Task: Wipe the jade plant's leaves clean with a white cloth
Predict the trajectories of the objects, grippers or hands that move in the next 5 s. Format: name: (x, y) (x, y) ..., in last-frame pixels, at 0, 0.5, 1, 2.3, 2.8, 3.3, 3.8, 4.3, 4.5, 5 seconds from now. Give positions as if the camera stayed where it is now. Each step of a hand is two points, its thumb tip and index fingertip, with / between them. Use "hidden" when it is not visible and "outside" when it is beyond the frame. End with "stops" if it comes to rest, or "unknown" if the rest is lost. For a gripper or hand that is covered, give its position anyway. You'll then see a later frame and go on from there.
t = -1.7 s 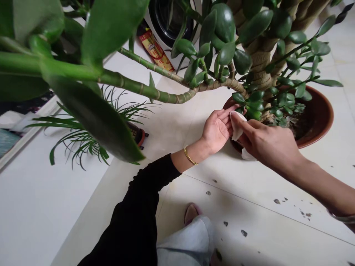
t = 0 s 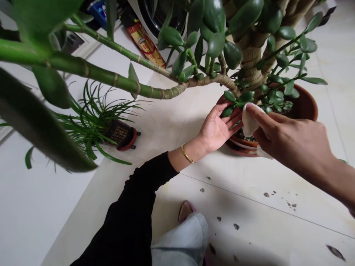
white cloth: (249, 121) (231, 111) (227, 111) (246, 117) (251, 123) (254, 116) (255, 143) stops
left hand: (227, 104)/(231, 100) (226, 104)/(230, 102) (225, 106)/(227, 102) (225, 99)/(229, 95) (222, 100)/(226, 95) (225, 112)/(225, 111) (226, 103)/(231, 102) stops
right hand: (260, 124)/(250, 105) (238, 120)/(231, 94) (235, 119)/(227, 92) (250, 111)/(241, 96) (262, 129)/(252, 110) (261, 121)/(254, 99) (250, 123)/(242, 104) (248, 123)/(242, 103) (251, 120)/(243, 101) (252, 124)/(242, 103)

